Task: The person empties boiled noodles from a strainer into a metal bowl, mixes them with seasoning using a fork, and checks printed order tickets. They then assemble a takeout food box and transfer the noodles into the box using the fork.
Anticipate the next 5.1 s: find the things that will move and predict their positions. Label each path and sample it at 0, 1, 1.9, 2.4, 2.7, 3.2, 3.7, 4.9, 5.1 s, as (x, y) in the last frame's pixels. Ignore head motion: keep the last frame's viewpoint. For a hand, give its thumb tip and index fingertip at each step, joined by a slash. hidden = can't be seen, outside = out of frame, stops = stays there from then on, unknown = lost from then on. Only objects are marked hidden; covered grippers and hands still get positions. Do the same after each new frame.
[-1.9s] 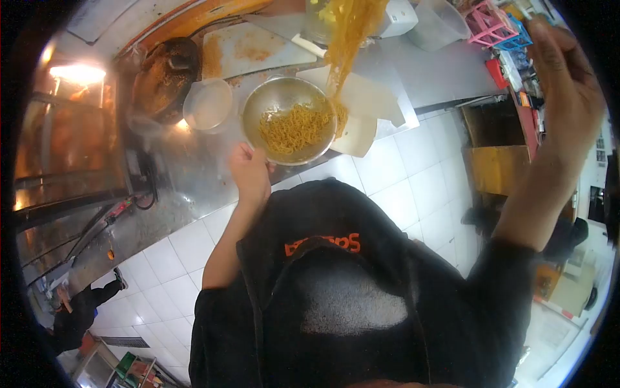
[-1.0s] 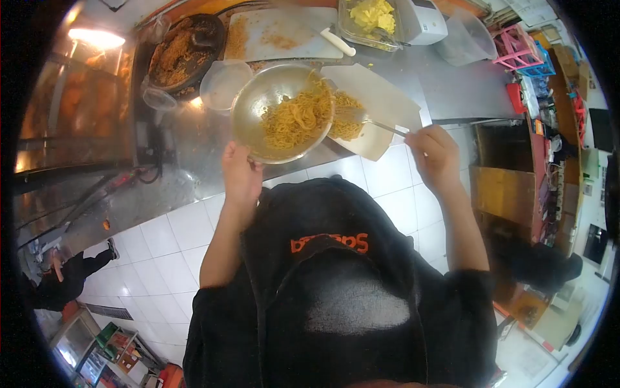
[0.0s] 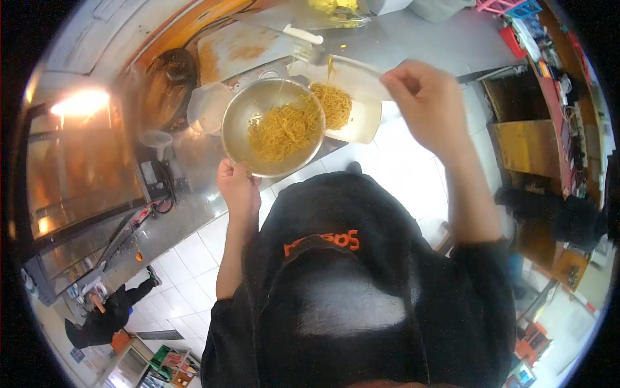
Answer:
metal mixing bowl: (273, 127) (268, 128) (263, 123) (252, 109) stops
metal fork: (347, 64) (292, 132) (315, 126) (311, 99) (354, 106) (345, 118) (368, 94) (318, 78) (304, 74)
seasoned yellow noodles: (284, 131) (260, 131) (267, 139) (260, 125) (260, 119) (263, 118) (260, 120) (253, 125) (255, 120)
left hand: (244, 161)/(238, 167) (248, 168)/(241, 171) (243, 164)/(238, 169) (231, 151)/(227, 155) (229, 145)/(225, 149) (230, 142)/(227, 147) (231, 144)/(227, 153) (222, 151)/(215, 160) (223, 149)/(216, 156)
right hand: (389, 82)/(393, 83) (319, 125)/(319, 124) (345, 136)/(347, 137) (363, 121)/(364, 120) (383, 118)/(387, 123) (363, 124)/(366, 126) (392, 110)/(393, 112) unknown

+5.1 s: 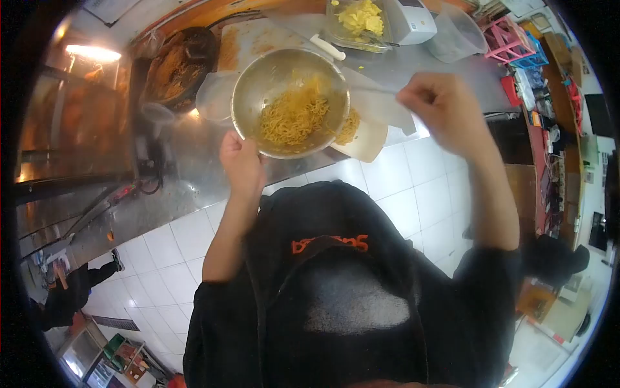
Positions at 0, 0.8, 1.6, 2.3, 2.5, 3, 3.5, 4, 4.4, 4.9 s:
metal mixing bowl: (291, 103) (296, 100) (292, 95) (291, 96) (289, 98) (282, 102) stops
metal fork: (371, 89) (336, 120) (369, 128) (414, 40) (405, 102) (378, 138) (387, 123) (377, 136) (380, 137) (383, 110)
paper takeout box: (365, 124) (365, 124) (365, 124) (365, 124) (365, 124) (375, 124) (383, 126) (377, 123) (374, 119) (364, 102)
left hand: (253, 136)/(247, 141) (262, 134)/(257, 138) (267, 124)/(262, 127) (261, 126)/(254, 131) (263, 128)/(257, 133) (260, 135)/(255, 139) (258, 140)/(254, 142) (261, 143)/(257, 145) (257, 145)/(255, 147) (262, 142)/(258, 145)
right hand: (407, 96)/(411, 99) (368, 126)/(370, 126) (394, 133)/(394, 131) (451, 50)/(460, 60) (430, 108)/(433, 111) (396, 142)/(395, 142) (404, 132)/(399, 131) (398, 141)/(394, 140) (400, 140)/(398, 139) (404, 123)/(403, 124)

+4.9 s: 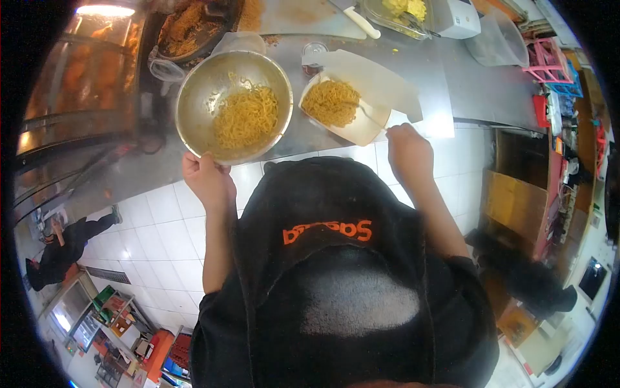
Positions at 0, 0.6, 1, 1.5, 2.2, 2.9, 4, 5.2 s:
metal mixing bowl: (233, 107) (233, 106) (235, 109) (239, 117) (222, 109) (259, 109) (210, 151) (210, 151)
metal fork: (370, 116) (371, 109) (401, 103) (395, 102) (389, 112) (403, 106) (222, 150) (215, 152)
paper takeout box: (351, 101) (372, 102) (380, 103) stops
seasoned yellow noodles: (246, 117) (246, 114) (246, 115) (251, 126) (231, 118) (266, 120) (200, 167) (200, 167)
left hand: (209, 151)/(203, 156) (214, 154)/(210, 153) (222, 157)/(216, 160) (216, 162)/(211, 164) (203, 151)/(197, 151) (227, 140)/(221, 144) (170, 177)/(175, 164) (165, 224)/(165, 220)
right hand: (394, 137)/(392, 138) (390, 117)/(392, 118) (435, 124)/(436, 123) (436, 128)/(437, 127) (407, 135)/(408, 134) (416, 119)/(416, 125) (251, 156)/(259, 144) (73, 193)/(65, 192)

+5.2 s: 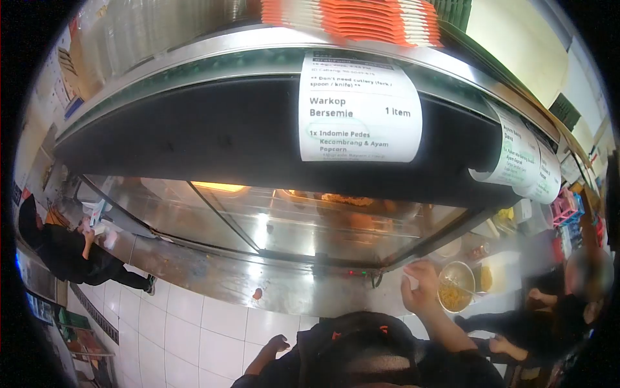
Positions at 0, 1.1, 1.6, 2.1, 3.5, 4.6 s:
metal mixing bowl: (455, 286) (455, 286) (455, 286) (455, 286) (453, 354) (546, 300)
metal fork: (459, 287) (459, 287) (459, 287) (459, 287) (464, 353) (549, 301)
seasoned yellow noodles: (450, 296) (450, 296) (450, 296) (450, 296) (451, 364) (546, 306)
left hand: (290, 345)/(286, 340) (287, 339)/(283, 340) (287, 330)/(287, 331) (418, 293)/(418, 290) (424, 351)/(418, 352) (538, 301)/(536, 304)
right hand: (408, 275)/(409, 268) (429, 265)/(402, 136) (393, 294)/(390, 278) (413, 368)/(418, 359) outside (512, 377)/(511, 378)

